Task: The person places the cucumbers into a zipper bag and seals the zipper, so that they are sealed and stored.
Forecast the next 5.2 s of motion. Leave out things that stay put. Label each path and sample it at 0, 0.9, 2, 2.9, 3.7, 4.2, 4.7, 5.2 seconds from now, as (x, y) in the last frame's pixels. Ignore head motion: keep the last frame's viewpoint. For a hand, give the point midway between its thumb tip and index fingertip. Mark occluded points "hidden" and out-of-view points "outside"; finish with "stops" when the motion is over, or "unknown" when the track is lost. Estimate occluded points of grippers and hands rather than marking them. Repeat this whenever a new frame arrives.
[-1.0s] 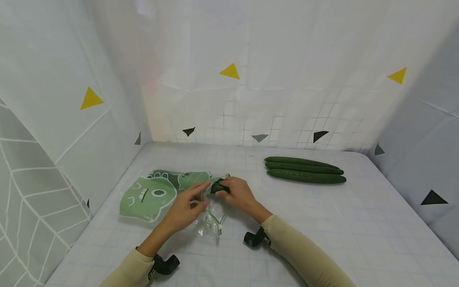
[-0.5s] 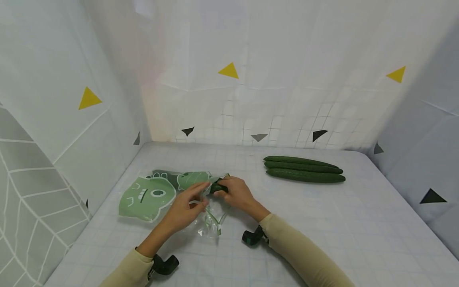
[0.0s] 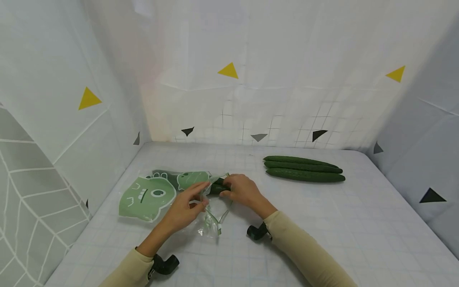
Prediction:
right hand: (226, 191) (241, 185) (304, 165) (327, 177) (328, 178) (328, 180) (328, 182) (326, 185)

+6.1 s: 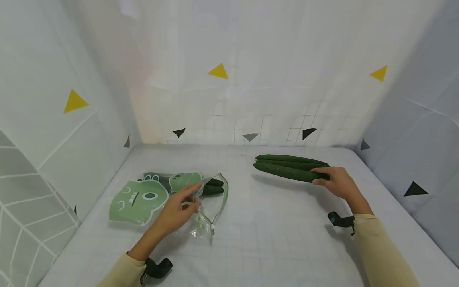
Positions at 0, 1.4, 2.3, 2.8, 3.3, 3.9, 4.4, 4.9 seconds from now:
green cucumber: (291, 173) (266, 178) (243, 188) (230, 192) (218, 191) (211, 192) (209, 193) (208, 195)
right hand: (316, 177) (291, 179) (274, 188) (261, 191) (248, 192) (236, 193) (228, 192) (222, 195)

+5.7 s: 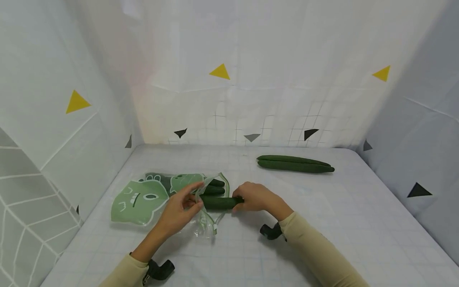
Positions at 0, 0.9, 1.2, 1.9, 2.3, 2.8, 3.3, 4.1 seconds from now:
green cucumber: (212, 203) (211, 201) (210, 200) (208, 196) (207, 195) (208, 196) stops
right hand: (239, 210) (234, 206) (227, 202) (214, 200) (212, 199) (219, 198) (251, 180) (312, 167)

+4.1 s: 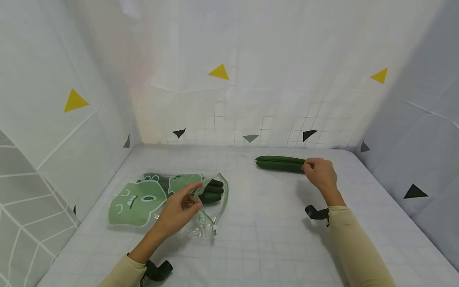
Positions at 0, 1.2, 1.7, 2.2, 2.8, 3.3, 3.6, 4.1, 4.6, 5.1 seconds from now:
green cucumber: (293, 167) (291, 170) (291, 172) (287, 167) (276, 167) (262, 181) (250, 187) (240, 194) (230, 199) (220, 205)
right hand: (310, 168) (319, 172) (317, 176) (314, 174) (300, 175) (290, 184) (283, 189) (269, 193) (259, 199) (248, 206)

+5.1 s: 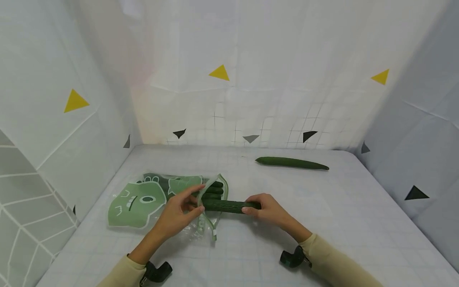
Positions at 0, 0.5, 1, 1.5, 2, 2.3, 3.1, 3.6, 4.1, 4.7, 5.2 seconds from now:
green cucumber: (219, 206) (217, 213) (222, 215) (218, 210) (214, 208) stops
right hand: (247, 207) (246, 213) (256, 220) (246, 214) (232, 212) (227, 210) (216, 209) (222, 213) (227, 214) (221, 208) (231, 196)

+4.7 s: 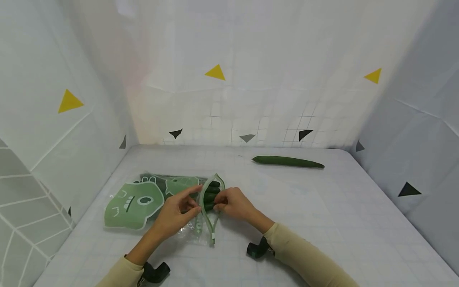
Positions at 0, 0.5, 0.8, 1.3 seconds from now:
right hand: (219, 207) (229, 195) (255, 174) (304, 158)

